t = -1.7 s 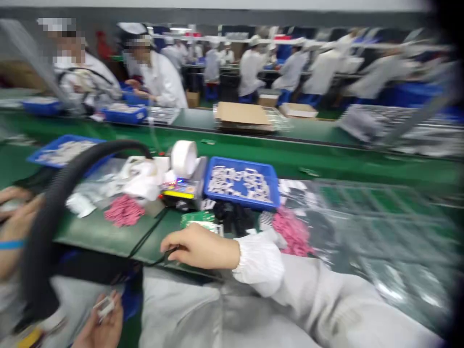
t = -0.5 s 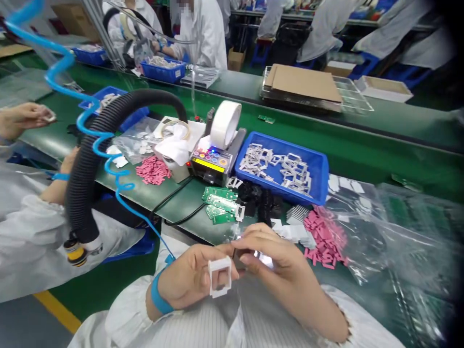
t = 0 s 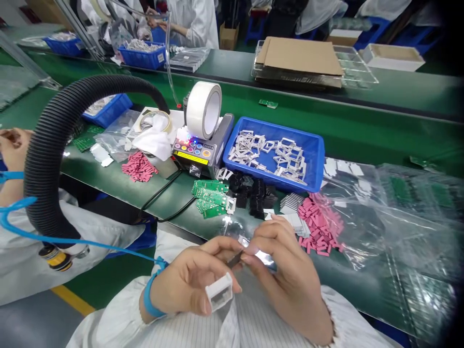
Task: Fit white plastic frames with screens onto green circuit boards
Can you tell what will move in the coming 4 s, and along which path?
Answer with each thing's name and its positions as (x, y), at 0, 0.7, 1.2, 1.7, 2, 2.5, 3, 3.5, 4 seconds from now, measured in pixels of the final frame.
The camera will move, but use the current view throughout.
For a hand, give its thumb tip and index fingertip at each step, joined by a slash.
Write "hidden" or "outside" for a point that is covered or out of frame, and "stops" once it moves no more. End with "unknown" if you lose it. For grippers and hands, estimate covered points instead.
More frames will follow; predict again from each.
white plastic frame: (220, 292) (219, 283) (210, 259) (170, 235) (193, 251) (181, 254) (205, 289) (207, 277) (173, 224)
small dark glass screen: (236, 259) (229, 252) (217, 234) (188, 221) (195, 226) (212, 240) (220, 248) (219, 243) (190, 215)
left hand: (211, 311)/(241, 291) (212, 305)/(237, 283) (202, 262)/(223, 256) (161, 231)/(183, 230) (180, 251)/(200, 245) (166, 250)/(200, 258) (197, 321)/(224, 275) (206, 320)/(225, 267) (166, 220)/(186, 217)
right hand: (250, 247)/(246, 256) (241, 239)/(240, 250) (229, 232)/(228, 244) (214, 232)/(214, 219) (203, 232)/(195, 225) (214, 279)/(215, 228) (231, 227)/(230, 237) (229, 223)/(229, 235) (222, 228)/(222, 237)

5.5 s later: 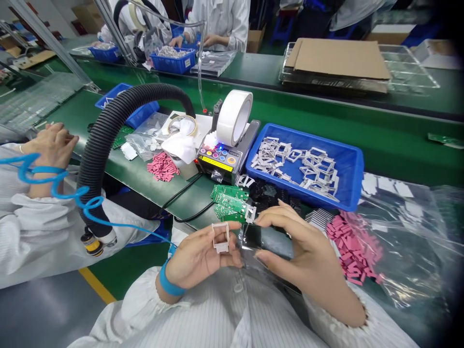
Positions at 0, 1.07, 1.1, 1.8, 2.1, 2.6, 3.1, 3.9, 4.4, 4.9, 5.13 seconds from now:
white plastic frame: (220, 237) (224, 226) (224, 226) (220, 220) (225, 229) (233, 236) (249, 253) (233, 272) (216, 239) (212, 270) (230, 281)
small dark glass screen: (252, 236) (224, 225) (224, 225) (220, 219) (224, 228) (233, 234) (248, 251) (232, 268) (215, 238) (212, 266) (230, 277)
white backing plate: hidden hidden hidden hidden hidden hidden (314, 235) (251, 252) (228, 224) (239, 256) (262, 276)
left hand: (218, 229)/(239, 226) (237, 234)/(223, 217) (237, 233)/(223, 217) (231, 225)/(219, 213) (220, 227)/(232, 214) (228, 230)/(244, 226) (242, 250)/(263, 247) (224, 273)/(248, 268) (209, 244)/(228, 230) (201, 266)/(231, 267) (219, 276)/(249, 281)
right hand: (254, 244)/(258, 229) (225, 229)/(235, 224) (225, 229)/(236, 224) (217, 230)/(229, 215) (279, 240)/(276, 236) (293, 239)/(296, 226) (326, 236)/(313, 231) (253, 237)/(239, 238) (253, 234)/(249, 239) (256, 255)/(238, 232) (278, 285)/(248, 261)

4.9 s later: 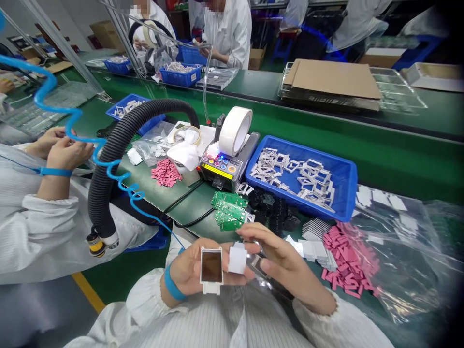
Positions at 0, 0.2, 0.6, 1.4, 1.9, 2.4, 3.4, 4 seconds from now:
white plastic frame: (211, 270) (227, 280) (243, 277) (252, 272) (257, 272) (259, 277) (227, 273) (202, 245)
small dark glass screen: (211, 266) (228, 276) (244, 272) hidden hidden hidden hidden hidden
white backing plate: (237, 259) (257, 277) (258, 286) (251, 273) (257, 273) (259, 278) (227, 274) hidden
pink connector strip: hidden hidden hidden hidden (328, 272) (307, 270) (238, 264) (202, 244)
left hand: (201, 265)/(229, 268) (218, 274)/(245, 281) (236, 264)/(258, 287) (245, 264)/(267, 265) (251, 262)/(269, 264) (251, 267)/(271, 268) (221, 252)/(249, 265) (195, 252)/(202, 237)
right hand: (253, 259)/(236, 237) (272, 286)/(245, 263) (272, 289)/(252, 278) (324, 279)/(329, 292) (330, 275)/(329, 282) (325, 287)/(321, 296) (244, 282)/(225, 252) (199, 247)/(203, 235)

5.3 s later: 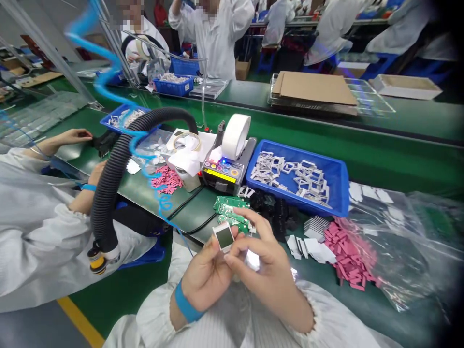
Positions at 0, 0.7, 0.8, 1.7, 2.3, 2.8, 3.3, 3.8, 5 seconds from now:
white plastic frame: (224, 237) (229, 234) (227, 233) (208, 243) (233, 249) (235, 262) (233, 274) (236, 243) hidden
white backing plate: hidden hidden hidden (207, 243) (234, 250) hidden hidden hidden hidden
pink connector strip: hidden hidden hidden (217, 246) (240, 264) hidden hidden hidden hidden
green circuit board: hidden hidden hidden (239, 203) (244, 277) (250, 264) (247, 275) (243, 233) hidden
left hand: (219, 234)/(228, 229) (226, 229)/(231, 225) (224, 228)/(230, 225) (211, 248)/(209, 228) (230, 250)/(238, 231) (232, 251)/(254, 262) (233, 257)/(252, 274) (241, 236)/(250, 231) (228, 235)/(227, 233)
right hand: (228, 251)/(231, 263) (237, 228)/(239, 237) (234, 227)/(237, 231) (243, 210)/(245, 213) (248, 260)/(242, 264) (249, 242)/(249, 244) (243, 248)/(245, 249) (242, 243)/(250, 237) (333, 168)/(334, 167)

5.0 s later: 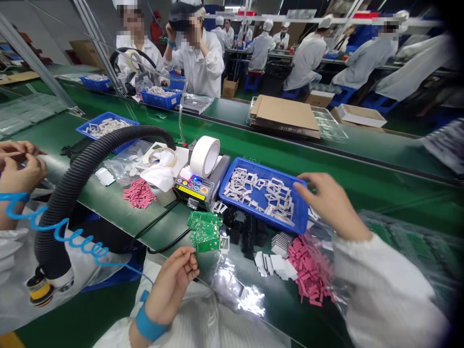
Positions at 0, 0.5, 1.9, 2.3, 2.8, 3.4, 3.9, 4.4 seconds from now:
white plastic frame: (224, 244) (223, 247) (57, 300) (119, 273) (198, 322) (210, 344) (202, 322) (196, 315)
small dark glass screen: hidden hidden (65, 306) (99, 303) (217, 300) (228, 298) (218, 283) (212, 280)
left hand: (193, 253)/(193, 251) (211, 268)/(215, 259) (55, 303)/(54, 290) (116, 270)/(122, 265) (185, 325)/(213, 317) outside/(229, 328) (196, 344)/(219, 310) (189, 332)/(212, 302)
right hand: (291, 187)/(293, 186) (222, 257)/(223, 264) (47, 307)/(55, 302) (102, 298)/(91, 296) (223, 290)/(213, 291) (238, 285)/(237, 296) (229, 276)/(224, 284) (224, 269)/(221, 279)

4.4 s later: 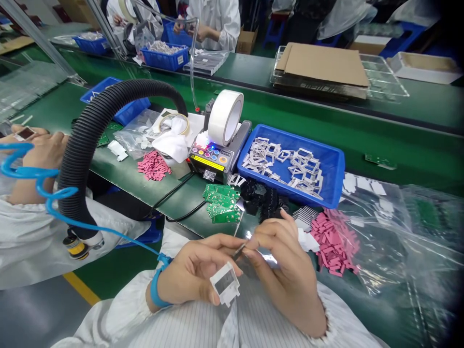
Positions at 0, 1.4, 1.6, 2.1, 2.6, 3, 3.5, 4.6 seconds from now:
white plastic frame: (225, 284) (207, 265) (209, 268) (213, 274) (220, 287) (221, 288) (206, 258) (219, 279)
small dark glass screen: (239, 251) (224, 241) (225, 243) (228, 246) (232, 250) (233, 250) (220, 238) hidden
left hand: (220, 301)/(242, 273) (198, 266)/(219, 255) (203, 273)/(223, 257) (204, 287)/(225, 265) (218, 325)/(236, 276) (220, 317)/(235, 276) (201, 260)/(222, 250) (215, 290)/(235, 272)
right hand: (251, 242)/(248, 250) (234, 235)/(229, 230) (234, 234)/(227, 230) (239, 237)/(237, 242) (244, 240)/(241, 248) (244, 240)/(240, 249) (244, 245)/(239, 253) (238, 243)/(231, 253)

